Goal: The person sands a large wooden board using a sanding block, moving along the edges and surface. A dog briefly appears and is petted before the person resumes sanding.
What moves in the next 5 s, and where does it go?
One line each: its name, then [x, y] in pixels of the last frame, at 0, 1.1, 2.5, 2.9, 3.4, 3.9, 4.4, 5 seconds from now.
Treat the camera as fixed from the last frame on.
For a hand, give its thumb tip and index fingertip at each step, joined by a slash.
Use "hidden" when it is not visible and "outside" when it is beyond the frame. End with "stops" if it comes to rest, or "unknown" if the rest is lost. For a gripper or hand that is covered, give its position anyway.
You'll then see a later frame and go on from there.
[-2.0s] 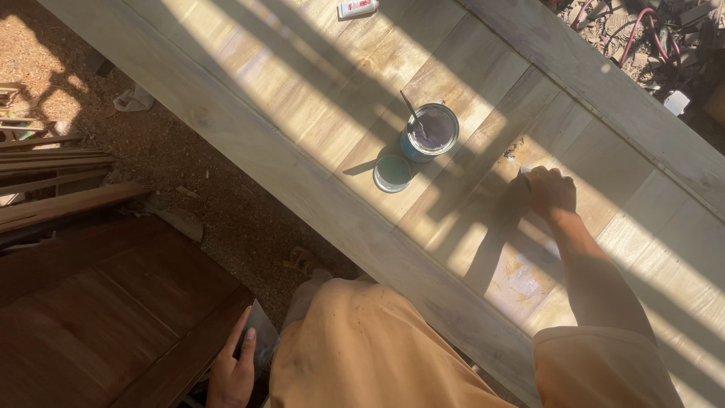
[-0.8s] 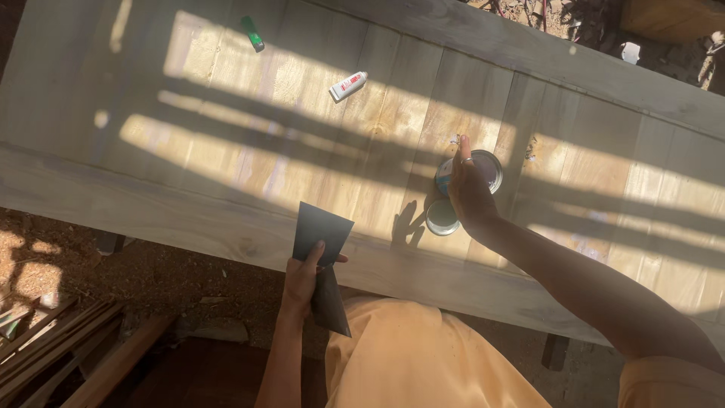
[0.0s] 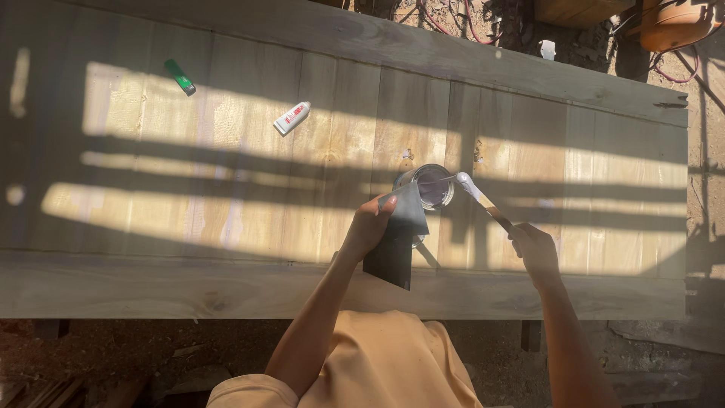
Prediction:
open blue can of filler: [428, 186] [428, 186] [425, 151] [426, 92] stops
wooden stirring stick: [487, 205] [452, 232] [465, 90] stops
small white hardener tube: [291, 118] [291, 118] [291, 118] [291, 118] [293, 119] [399, 226] [448, 281] [452, 293]
dark metal scraper plate with putty blob: [406, 212] [410, 246] [286, 240] [265, 248] [262, 252] [346, 226] [403, 281] [416, 297]
plain dark metal scraper plate: [389, 261] [371, 292] [266, 292] [253, 307] [254, 313] [312, 284] [359, 335] [373, 352]
left hand: [392, 198]/[396, 200] [386, 216]/[399, 224] [257, 231]/[274, 241] [237, 242]/[255, 250] [231, 254]/[250, 253] [318, 209]/[337, 218] [382, 253]/[395, 265] [393, 270]/[407, 277]
right hand: [515, 229]/[510, 240] [495, 253]/[489, 236] [416, 172]/[440, 161] [404, 112]/[429, 126] [302, 134]/[299, 122] [405, 224]/[393, 228] [445, 284]/[441, 276] [455, 291]/[450, 291]

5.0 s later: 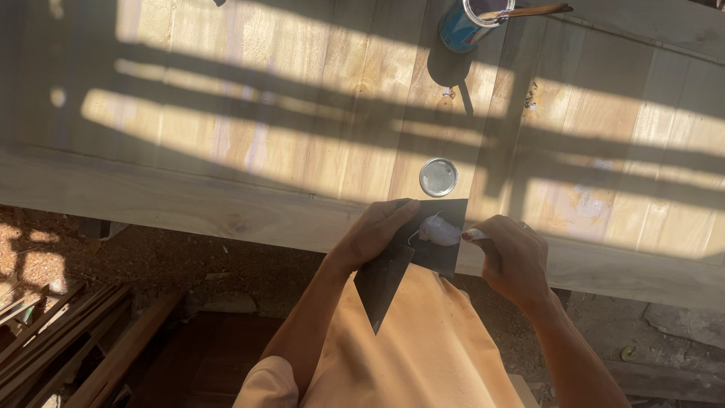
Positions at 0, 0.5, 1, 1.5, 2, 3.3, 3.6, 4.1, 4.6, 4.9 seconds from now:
small white hardener tube: [475, 236] [467, 234] [406, 208] [324, 111] stops
dark metal scraper plate with putty blob: [434, 236] [431, 234] [370, 210] [286, 165] [444, 182] outside outside outside outside outside
plain dark metal scraper plate: [382, 284] [380, 285] [324, 272] [281, 224] [493, 261] outside outside outside outside outside
left hand: [413, 203]/[427, 215] [410, 202]/[423, 218] [337, 184]/[361, 190] [251, 166]/[274, 171] [410, 162]/[425, 179] outside [665, 387]/[637, 397] outside outside outside
right hand: [478, 236]/[472, 234] [473, 233]/[467, 233] [403, 207]/[403, 211] [369, 218]/[355, 208] [495, 285]/[514, 276] outside outside outside outside outside

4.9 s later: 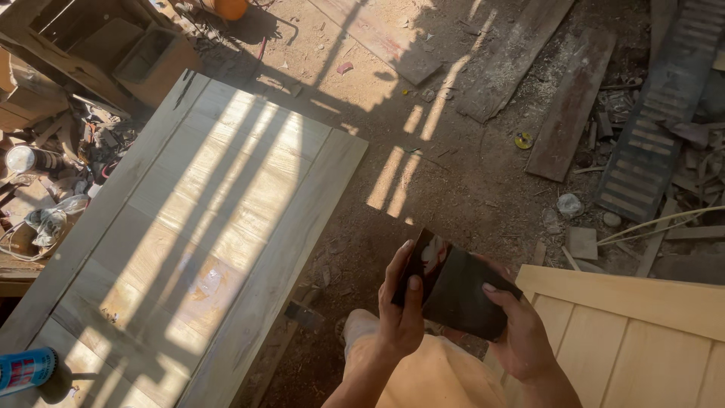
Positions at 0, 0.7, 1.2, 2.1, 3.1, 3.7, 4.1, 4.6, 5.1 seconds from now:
dark metal scraper plate with putty blob: [420, 266] [407, 204] [319, 209] [311, 179] [319, 235] [370, 255] [375, 254] [363, 245] [355, 251]
plain dark metal scraper plate: [470, 294] [431, 188] [332, 172] [320, 124] [338, 207] [346, 213] [351, 219] [350, 205] [380, 213]
left hand: [413, 271]/[410, 237] [397, 175]/[412, 184] [299, 202]/[316, 200] [312, 195]/[292, 192] [321, 237]/[304, 231] [337, 272]/[347, 251] [345, 268]/[345, 245] [349, 268]/[340, 250] [364, 254]/[338, 256]
right hand: [491, 282]/[475, 257] [443, 213]/[415, 209] [366, 177]/[336, 192] [333, 113]/[304, 125] [356, 198]/[332, 224] [373, 208]/[355, 231] [384, 202]/[367, 232] [378, 196]/[354, 221] [372, 198]/[352, 213]

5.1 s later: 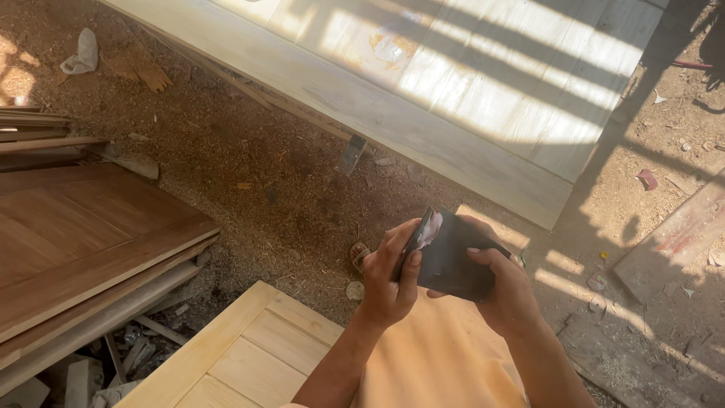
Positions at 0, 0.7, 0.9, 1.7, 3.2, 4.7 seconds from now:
dark metal scraper plate with putty blob: [418, 241] [404, 257] [409, 259] [446, 252] [423, 258] [474, 284]
plain dark metal scraper plate: [460, 260] [461, 262] [460, 263] [501, 253] [479, 258] [610, 279]
left hand: [415, 252]/[413, 220] [393, 242]/[410, 243] [406, 239]/[418, 242] [424, 234]/[441, 224] [418, 228]/[436, 233] [470, 241]/[491, 240]
right hand: [480, 254]/[461, 224] [459, 301]/[436, 281] [454, 300]/[435, 281] [507, 285]/[484, 255] [472, 285]/[453, 260] [627, 219]/[601, 197]

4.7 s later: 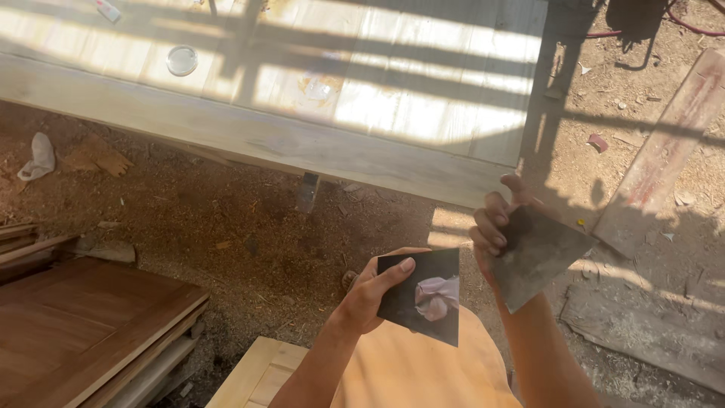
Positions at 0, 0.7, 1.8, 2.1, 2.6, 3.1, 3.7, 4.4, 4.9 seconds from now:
dark metal scraper plate with putty blob: [423, 294] [387, 258] [395, 268] [394, 267] [409, 327] [427, 350] [421, 340] [419, 324] [416, 315]
plain dark metal scraper plate: [537, 255] [464, 219] [484, 246] [475, 274] [470, 274] [476, 288] [467, 289] [466, 283] [457, 278]
left hand: [406, 255]/[429, 247] [359, 247]/[369, 225] [360, 255]/[367, 230] [367, 255]/[372, 232] [389, 281]/[411, 265] [417, 310]/[439, 298] [411, 298]/[431, 286] [412, 284]/[431, 272] [409, 275]/[429, 267]
right hand: [535, 198]/[507, 184] [493, 226]/[477, 211] [502, 263]/[502, 224] [482, 283]/[494, 245] [475, 302]/[473, 241] [467, 325]/[480, 253] [481, 315]/[470, 276] [481, 297]/[468, 271] [471, 297]/[461, 271]

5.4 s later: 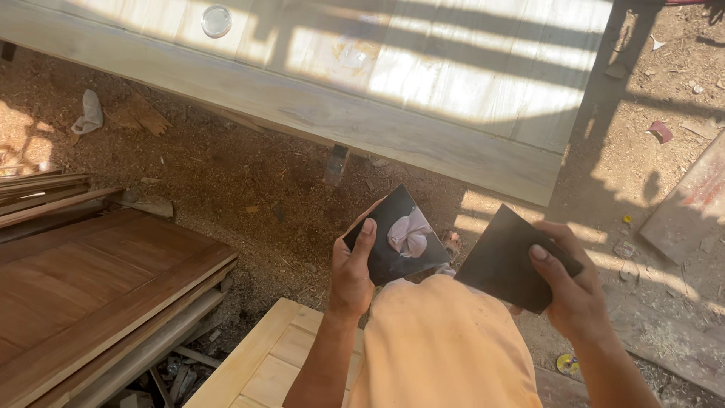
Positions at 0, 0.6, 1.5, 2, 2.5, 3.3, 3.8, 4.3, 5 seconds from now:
dark metal scraper plate with putty blob: [398, 237] [439, 243] [438, 276] [545, 248] [537, 174] [481, 173] [502, 206] [500, 213] [520, 228]
plain dark metal scraper plate: [515, 261] [478, 272] [501, 280] [606, 264] [588, 163] [588, 91] [568, 102] [540, 74] [539, 118]
left hand: [369, 224]/[389, 204] [435, 264]/[438, 223] [437, 243]/[456, 244] [530, 234]/[546, 221] [502, 161]/[519, 150] [460, 162]/[470, 159] [479, 195]/[487, 196] [476, 210]/[480, 207] [500, 232]/[503, 226]
right hand: [535, 244]/[527, 221] [493, 275]/[491, 234] [499, 321]/[473, 298] [612, 304]/[608, 296] [593, 197]/[585, 174] [587, 108]/[569, 100] [586, 105]/[561, 99] [554, 73]/[535, 79] [559, 125]/[527, 126]

